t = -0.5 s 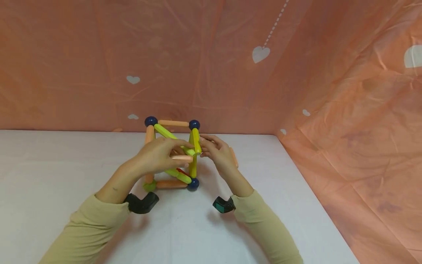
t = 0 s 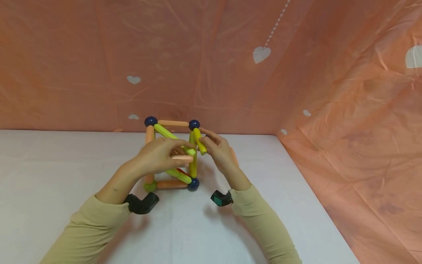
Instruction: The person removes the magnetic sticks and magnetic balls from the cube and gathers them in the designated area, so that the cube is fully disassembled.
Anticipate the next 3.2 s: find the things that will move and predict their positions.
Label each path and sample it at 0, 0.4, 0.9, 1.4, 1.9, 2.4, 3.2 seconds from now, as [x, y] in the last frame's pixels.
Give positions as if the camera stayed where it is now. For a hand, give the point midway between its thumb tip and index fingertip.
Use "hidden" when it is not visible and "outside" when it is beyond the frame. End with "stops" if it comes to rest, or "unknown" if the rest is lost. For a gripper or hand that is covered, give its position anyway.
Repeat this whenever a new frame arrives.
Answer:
yellow magnetic stick: [199, 141] [207, 141] [208, 139] [206, 136] [219, 145] [241, 155] [240, 158]
right hand: [197, 134] [202, 133] [204, 133] [200, 133] [213, 134] [237, 148] [237, 146]

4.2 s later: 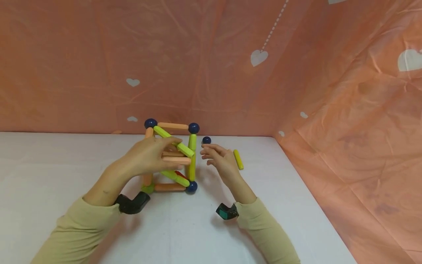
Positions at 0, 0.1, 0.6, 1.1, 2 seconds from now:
short lime green magnetic stick: [187, 150] [187, 150] [185, 149] [187, 150] [211, 156]
left hand: [180, 156] [180, 155] [172, 151] stops
right hand: [201, 147] [197, 146] [187, 152] [189, 152] [212, 155]

